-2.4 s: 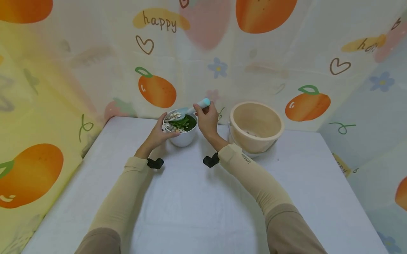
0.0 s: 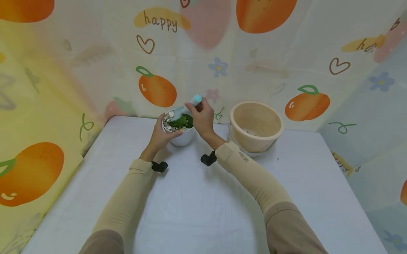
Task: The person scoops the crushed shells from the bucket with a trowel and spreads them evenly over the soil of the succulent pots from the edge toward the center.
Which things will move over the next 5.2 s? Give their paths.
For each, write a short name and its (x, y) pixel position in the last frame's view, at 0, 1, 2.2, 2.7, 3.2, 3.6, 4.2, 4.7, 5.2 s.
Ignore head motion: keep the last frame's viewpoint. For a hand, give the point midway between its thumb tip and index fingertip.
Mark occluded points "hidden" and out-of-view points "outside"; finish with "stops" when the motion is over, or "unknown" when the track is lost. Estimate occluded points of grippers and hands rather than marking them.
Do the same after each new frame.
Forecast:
light blue trowel: (186, 108) (182, 106) (196, 107) (209, 103) (227, 97) (243, 97) (261, 95) (263, 108) (262, 119)
left hand: (170, 122) (170, 122) (170, 122) (170, 123) (174, 116) (189, 112) (212, 117) (225, 120) (233, 121)
right hand: (185, 103) (179, 99) (202, 97) (216, 94) (235, 87) (251, 87) (268, 85) (263, 98) (257, 112)

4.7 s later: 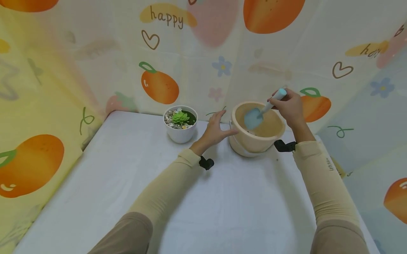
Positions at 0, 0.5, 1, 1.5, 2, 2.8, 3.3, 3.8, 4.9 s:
light blue trowel: (265, 109) (263, 119) (259, 120) (252, 119) (253, 122) (255, 121) (256, 122) (257, 120) (269, 114)
left hand: (227, 120) (235, 121) stops
right hand: (266, 99) (259, 112) (254, 114) (247, 114) (248, 116) (251, 114) (252, 114) (258, 109) (278, 103)

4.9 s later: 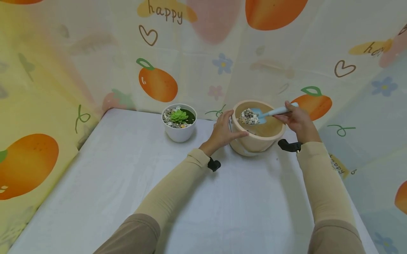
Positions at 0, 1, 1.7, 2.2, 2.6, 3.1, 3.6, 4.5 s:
light blue trowel: (270, 114) (273, 113) (273, 113) (272, 110) (268, 108) (258, 105) (245, 104) (222, 99)
scoop of crushed shells: (250, 117) (251, 114) (250, 114) (248, 111) (243, 108) (232, 106) (220, 104) (199, 100)
right hand: (279, 103) (286, 103) (286, 103) (287, 101) (283, 99) (271, 96) (258, 95) (234, 91)

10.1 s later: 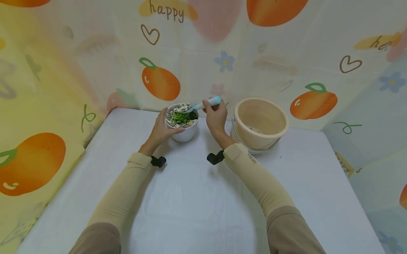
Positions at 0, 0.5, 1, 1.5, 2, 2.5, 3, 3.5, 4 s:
right hand: (202, 100) (201, 100) (199, 102) (196, 101) (197, 102) (194, 102) stops

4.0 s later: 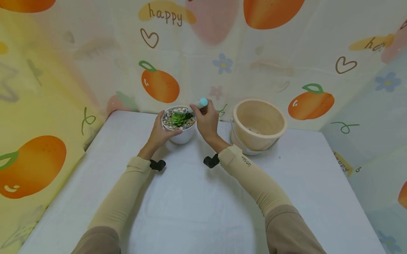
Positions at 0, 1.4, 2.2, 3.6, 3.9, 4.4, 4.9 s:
light blue trowel: (193, 109) (191, 106) (192, 106) (194, 103) stops
right hand: (191, 104) (188, 99) (195, 96) (198, 94) stops

